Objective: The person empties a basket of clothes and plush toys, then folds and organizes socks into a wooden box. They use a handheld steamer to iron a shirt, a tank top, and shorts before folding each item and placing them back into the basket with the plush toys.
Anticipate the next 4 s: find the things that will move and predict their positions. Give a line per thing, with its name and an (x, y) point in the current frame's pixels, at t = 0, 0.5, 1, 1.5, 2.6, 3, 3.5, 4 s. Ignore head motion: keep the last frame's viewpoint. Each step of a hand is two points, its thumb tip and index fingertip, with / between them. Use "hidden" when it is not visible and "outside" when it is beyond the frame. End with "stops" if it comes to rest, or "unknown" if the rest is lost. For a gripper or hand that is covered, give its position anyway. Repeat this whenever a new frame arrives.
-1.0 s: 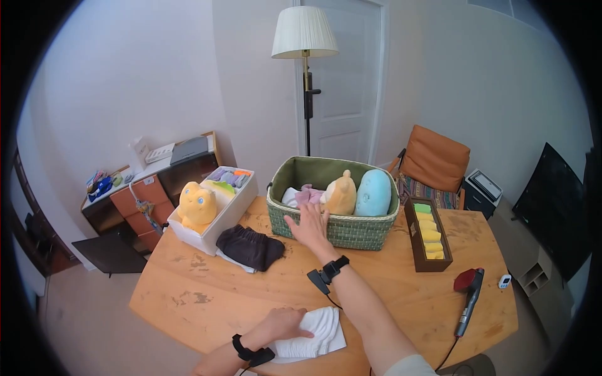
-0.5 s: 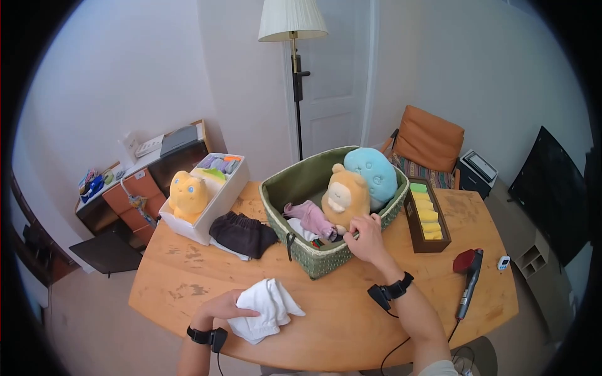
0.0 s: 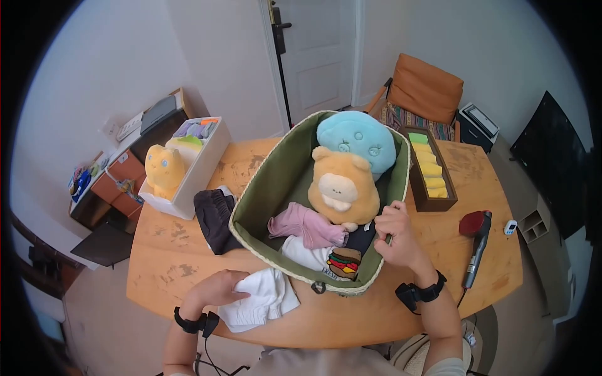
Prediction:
green woven basket: (322, 205) (333, 211) (337, 209) (335, 209) (323, 202) (326, 200) (332, 199) (331, 199)
folded dark garment: (216, 220) (216, 220) (216, 220) (216, 220) (229, 212) (216, 173) (333, 245) (341, 245)
pink garment: (307, 226) (320, 238) (319, 248) (321, 228) (317, 213) stops
left hand: (248, 301)/(253, 285) (316, 233)/(332, 226) (309, 256)/(315, 249) (313, 246)/(318, 243) (229, 223)/(214, 222) (202, 186)/(201, 167) (295, 253)/(305, 246) (329, 261)/(329, 264)
right hand: (379, 241)/(390, 240) (380, 246)/(393, 245) (378, 247)/(392, 245) (379, 246)/(392, 245) (387, 214)/(398, 216) stops

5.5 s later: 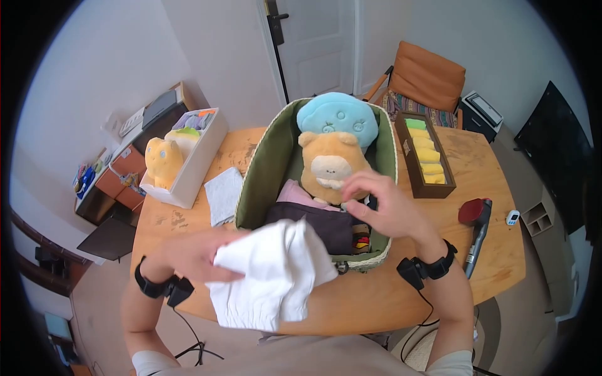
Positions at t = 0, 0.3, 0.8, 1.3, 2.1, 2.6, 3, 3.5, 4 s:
green woven basket: (318, 185) (318, 185) (318, 185) (318, 185) (318, 185) (318, 185) (318, 185) (316, 197) (316, 180)
folded white shorts: (271, 274) (306, 173) (299, 223) (301, 224) (301, 224) (301, 224) hidden hidden hidden
folded light gray garment: (224, 195) (224, 195) (224, 195) (224, 197) (237, 136) (310, 217) (293, 216) stops
left hand: (246, 268)/(270, 234) (282, 177)/(290, 158) (284, 238)/(286, 235) (216, 204)/(225, 193) (233, 158)/(228, 131) (326, 235)/(316, 211) (355, 256)/(347, 229) (304, 280)/(298, 268) (241, 247)/(241, 217)
right hand: (339, 213)/(339, 202) (311, 197)/(311, 158) (332, 229)/(322, 229) (357, 245)/(352, 233) (355, 279)/(354, 254) (358, 277)/(354, 256) (380, 268)/(370, 241) (408, 209)/(391, 180) (379, 238)/(388, 206)

